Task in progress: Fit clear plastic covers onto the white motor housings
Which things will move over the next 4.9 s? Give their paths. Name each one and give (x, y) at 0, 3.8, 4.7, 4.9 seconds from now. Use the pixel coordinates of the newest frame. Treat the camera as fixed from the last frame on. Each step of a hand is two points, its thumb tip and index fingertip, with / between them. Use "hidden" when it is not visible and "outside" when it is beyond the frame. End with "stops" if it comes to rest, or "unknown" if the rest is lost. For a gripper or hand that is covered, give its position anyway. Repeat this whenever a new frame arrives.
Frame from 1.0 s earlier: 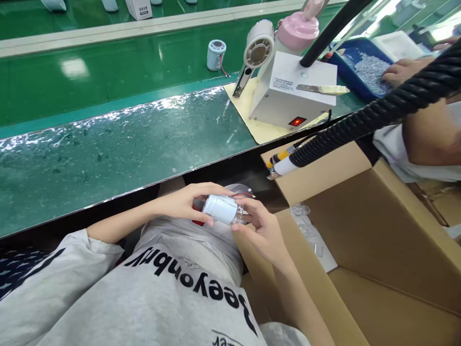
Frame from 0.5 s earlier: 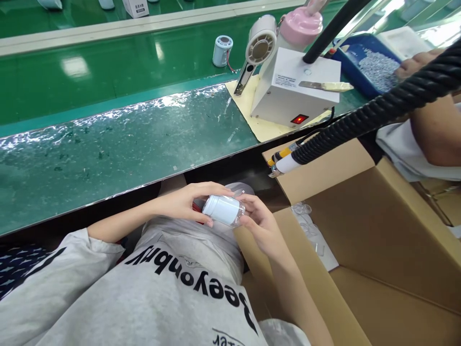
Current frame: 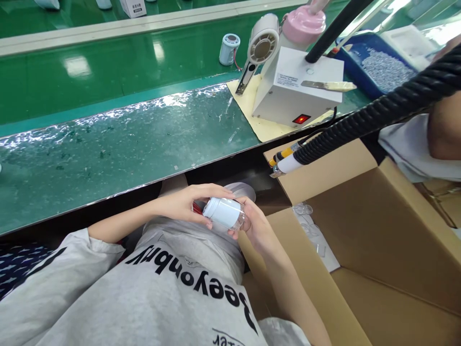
white motor housing with wires: (223, 213) (199, 50) stops
clear plastic cover: (233, 217) (199, 54) stops
white motor housing with wires: hidden (179, 169) (208, 195) (212, 200)
clear plastic cover: hidden (349, 211) (229, 203) (229, 205)
left hand: (213, 231)/(239, 200) (180, 148)/(187, 158) (217, 208)/(220, 190) (214, 221)/(223, 194)
right hand: (243, 201)/(231, 207) (386, 205)/(330, 200) (217, 205)/(217, 209) (227, 196)/(224, 203)

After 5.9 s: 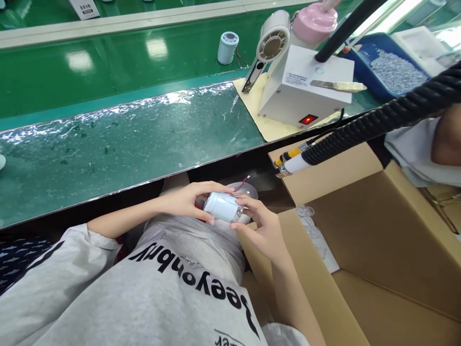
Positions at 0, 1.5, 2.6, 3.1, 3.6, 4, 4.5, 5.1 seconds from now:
white motor housing with wires: (222, 207) (215, 195) (258, 265) (238, 263) (220, 214) (215, 220) (230, 217) (241, 226)
clear plastic cover: (233, 210) (286, 229) (305, 257) (314, 262) (309, 254) (241, 206) (248, 219) (252, 227)
left hand: (217, 227)/(236, 194) (215, 204)/(220, 184) (260, 279)/(256, 276) (248, 270)/(255, 272) (228, 196)/(231, 207) (226, 219)/(227, 214) (234, 236)/(242, 207) (244, 254)/(254, 206)
right hand: (228, 223)/(232, 204) (286, 245)/(298, 229) (291, 270)/(316, 255) (310, 284)/(321, 261) (301, 270)/(301, 254) (243, 222)/(225, 204) (249, 210)/(250, 223) (252, 246)/(252, 221)

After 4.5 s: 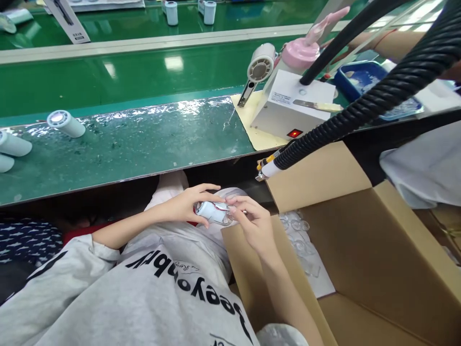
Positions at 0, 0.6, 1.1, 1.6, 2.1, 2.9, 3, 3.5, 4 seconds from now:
white motor housing with wires: (212, 211) (219, 217) (209, 210) (247, 183) (217, 217) (197, 250) (197, 252) (202, 252) (201, 240)
clear plastic cover: (227, 213) (227, 218) (218, 213) (251, 187) (226, 220) (206, 253) (206, 254) (210, 257) (210, 244)
left hand: (213, 228)/(225, 203) (217, 240)/(231, 201) (203, 232)/(217, 187) (248, 187)/(249, 172) (208, 235)/(230, 205) (187, 273)/(211, 237) (187, 273)/(210, 237) (188, 271)/(214, 242) (193, 261)/(211, 227)
right hand: (228, 205)/(229, 218) (226, 235)/(228, 213) (216, 228)/(221, 206) (247, 196)/(256, 187) (222, 233)/(229, 212) (211, 258)/(213, 235) (211, 256)/(212, 237) (221, 240)/(211, 244) (226, 234)/(203, 245)

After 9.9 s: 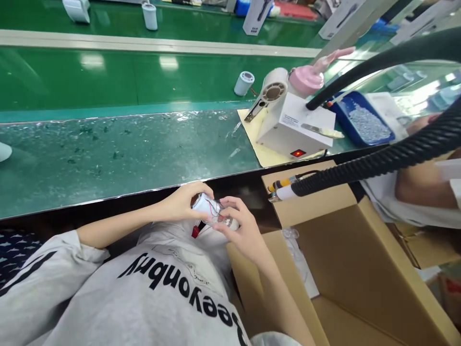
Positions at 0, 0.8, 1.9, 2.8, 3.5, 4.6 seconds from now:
white motor housing with wires: (206, 207) (212, 212) (215, 219) (214, 223) (250, 208) (240, 216)
clear plastic cover: (225, 217) (221, 216) (225, 222) (223, 227) (251, 216) (247, 224)
left hand: (213, 218)/(214, 203) (210, 230)/(226, 199) (206, 238)/(228, 206) (204, 240)/(228, 209) (253, 215)/(259, 196) (226, 228)/(243, 200)
right hand: (213, 220)/(215, 222) (217, 230)/(222, 210) (226, 228)/(225, 210) (231, 216)/(220, 219) (261, 206)/(243, 206) (259, 216)/(242, 214)

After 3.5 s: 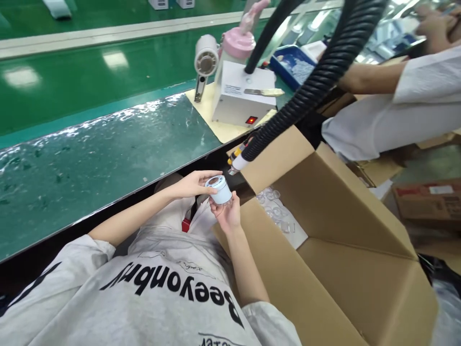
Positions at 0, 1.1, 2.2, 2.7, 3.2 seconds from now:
white motor housing with wires: (219, 189) (208, 200) (206, 216) (205, 217) (208, 221)
clear plastic cover: (222, 196) (215, 204) (212, 219) (210, 217) (213, 222)
left hand: (219, 196)/(224, 175) (195, 217)/(206, 185) (191, 236)/(207, 197) (181, 240)/(197, 198) (182, 243)/(199, 200)
right hand: (229, 184)/(215, 189) (222, 195)/(212, 198) (201, 238)/(205, 214) (197, 234)/(195, 210) (195, 248)/(202, 204)

